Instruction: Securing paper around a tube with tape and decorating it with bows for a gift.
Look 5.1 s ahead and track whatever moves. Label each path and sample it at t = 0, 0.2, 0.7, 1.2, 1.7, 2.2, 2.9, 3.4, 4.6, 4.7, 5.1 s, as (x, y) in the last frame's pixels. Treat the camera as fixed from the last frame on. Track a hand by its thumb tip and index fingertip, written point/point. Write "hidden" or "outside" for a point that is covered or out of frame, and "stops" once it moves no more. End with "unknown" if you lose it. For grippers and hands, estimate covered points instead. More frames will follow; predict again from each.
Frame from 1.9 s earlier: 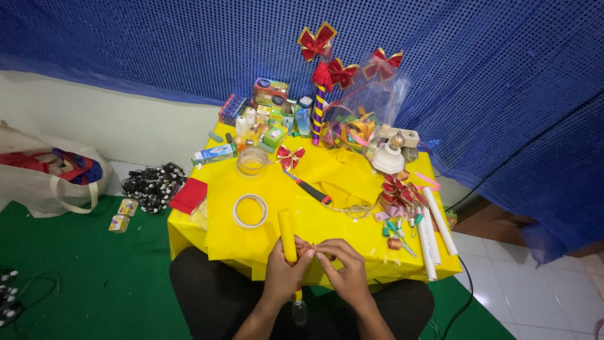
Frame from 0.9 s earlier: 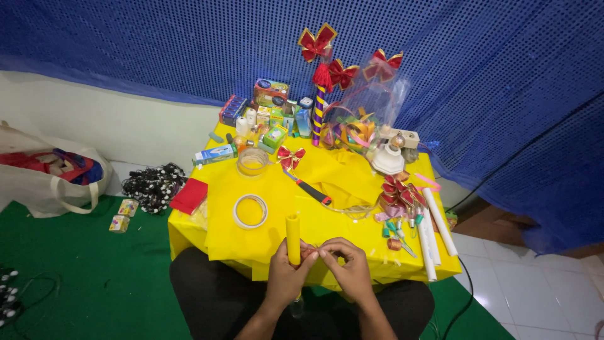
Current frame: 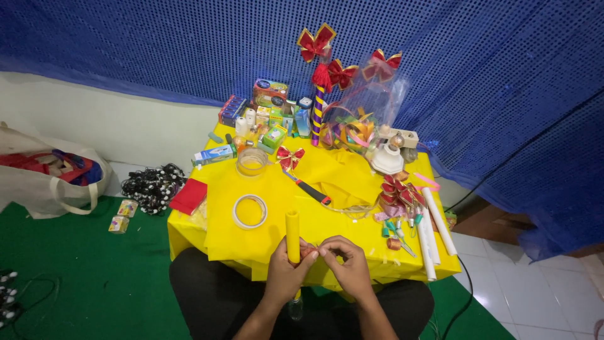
yellow ribbon-wrapped tube with bulb tip: (294, 256) (294, 256) (287, 253) (278, 250) (284, 246) (283, 244) (286, 246) (288, 255) (296, 253) (297, 252) (300, 262)
left hand: (315, 256)/(309, 248) (316, 256)/(309, 248) (309, 249)/(298, 248) (299, 244)/(288, 242) (303, 243)/(293, 238) (298, 239)/(293, 232) (280, 244)/(292, 234) (283, 256)/(291, 245) (295, 256)/(295, 240) (295, 253)/(297, 242) (292, 263)/(296, 242)
right hand: (322, 253)/(320, 253) (322, 253)/(321, 253) (347, 237)/(346, 236) (461, 260)/(473, 280) (336, 280)/(338, 257) (295, 283)/(297, 263) (309, 284)/(306, 268) (318, 289)/(309, 277) (319, 290)/(307, 281) (317, 288)/(307, 283) (325, 291)/(309, 294)

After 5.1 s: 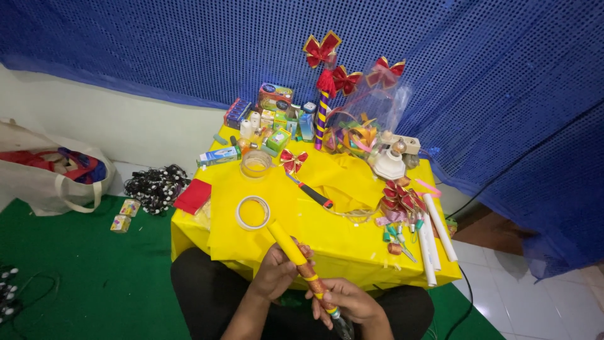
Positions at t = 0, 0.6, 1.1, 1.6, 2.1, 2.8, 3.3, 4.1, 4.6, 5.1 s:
yellow ribbon-wrapped tube with bulb tip: (302, 264) (307, 267) (307, 272) (305, 276) (320, 229) (331, 220) (331, 232) (338, 211) (322, 216) (319, 221)
left hand: (294, 265)/(298, 245) (300, 268)/(305, 248) (297, 273)/(302, 248) (293, 278)/(301, 247) (300, 240)/(302, 218) (326, 256)/(330, 241) (325, 270)/(335, 260) (301, 198)/(303, 184) (308, 207)/(312, 197) (288, 196)/(297, 188)
right hand: (326, 293)/(310, 297) (329, 296)/(313, 302) (330, 302)/(314, 308) (331, 303)/(315, 308) (353, 234)/(348, 223) (335, 234)/(329, 221) (333, 249)/(323, 238) (344, 228)/(341, 215) (330, 237)/(330, 225) (329, 240)/(330, 228)

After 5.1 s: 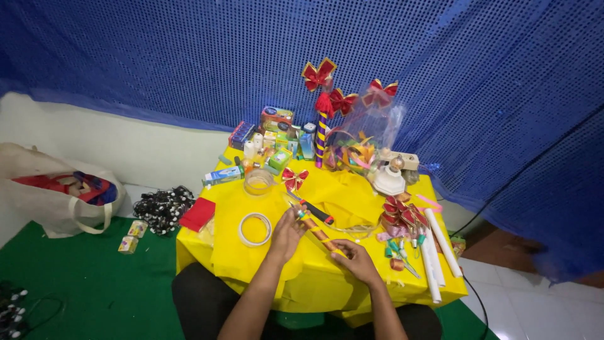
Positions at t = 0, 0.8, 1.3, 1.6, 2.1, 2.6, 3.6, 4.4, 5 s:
yellow ribbon-wrapped tube with bulb tip: (322, 236) (323, 236) (326, 237) (324, 236) (323, 233) (330, 230) (323, 231) (314, 226) (309, 222)
left hand: (290, 213)/(299, 205) (294, 214)/(300, 208) (313, 225)/(315, 219) (309, 222)/(309, 218) (308, 220)/(305, 218) (318, 230)/(317, 220) (316, 225)/(313, 218) (318, 228)/(318, 221) (314, 223)/(314, 219)
right hand: (332, 255)/(332, 243) (334, 255)/(333, 245) (335, 256)/(335, 242) (349, 240)/(340, 236) (338, 250)/(336, 241) (339, 248)/(340, 238) (336, 245)/(336, 238) (327, 250)/(327, 240) (405, 259)/(412, 259)

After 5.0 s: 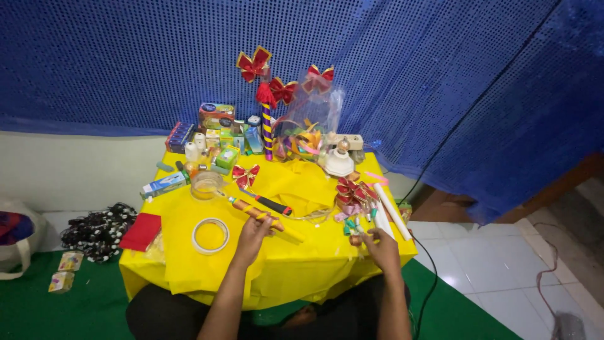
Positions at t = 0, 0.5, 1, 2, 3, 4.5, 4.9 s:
small curled copper ribbon piece: (356, 240) (333, 233) (310, 226) stops
right hand: (363, 236)/(368, 235) (345, 232)/(345, 233) (319, 226)/(316, 227) (317, 226)/(314, 228) (317, 228)/(314, 230) (312, 231)/(316, 226) (313, 231)/(315, 226)

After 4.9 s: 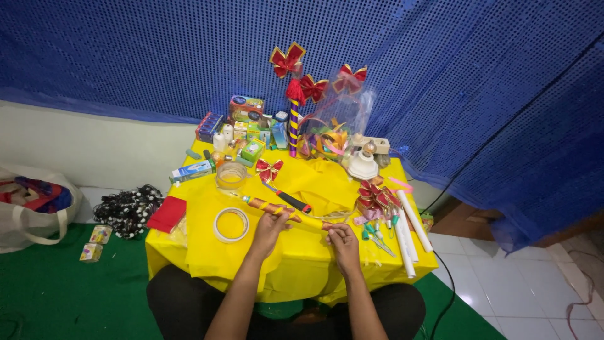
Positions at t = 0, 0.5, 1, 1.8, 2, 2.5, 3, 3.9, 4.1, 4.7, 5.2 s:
small curled copper ribbon piece: (327, 227) (326, 226) (324, 226) (324, 226) (323, 226) (325, 229) (323, 234) (321, 236) (320, 236) (322, 228) (321, 225)
right hand: (330, 229)/(333, 225) (329, 231)/(330, 227) (325, 231)/(327, 225) (328, 231)/(330, 225) (327, 233)/(329, 226) (319, 239)/(328, 219) (317, 240)/(321, 226) (315, 242)/(320, 229) (315, 242)/(319, 229) (336, 217)/(323, 215) (335, 219)/(324, 216)

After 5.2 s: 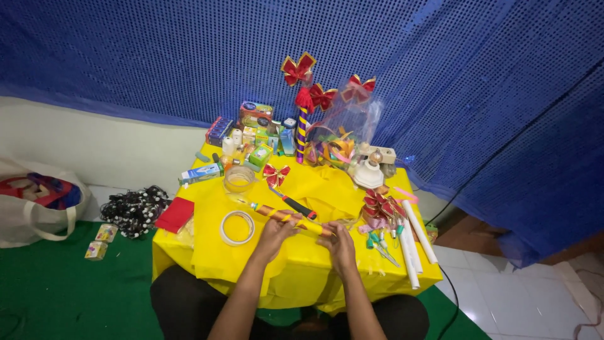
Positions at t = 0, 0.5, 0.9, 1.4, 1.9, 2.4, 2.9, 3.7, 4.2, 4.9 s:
right hand: (340, 226)/(330, 222) (319, 239)/(323, 228) (323, 236)/(324, 227) (319, 239)/(322, 228) (318, 240)/(321, 231) (321, 238)/(327, 227) (322, 237)/(325, 228) (315, 242)/(319, 228) (319, 242)/(322, 228) (321, 243)/(322, 231)

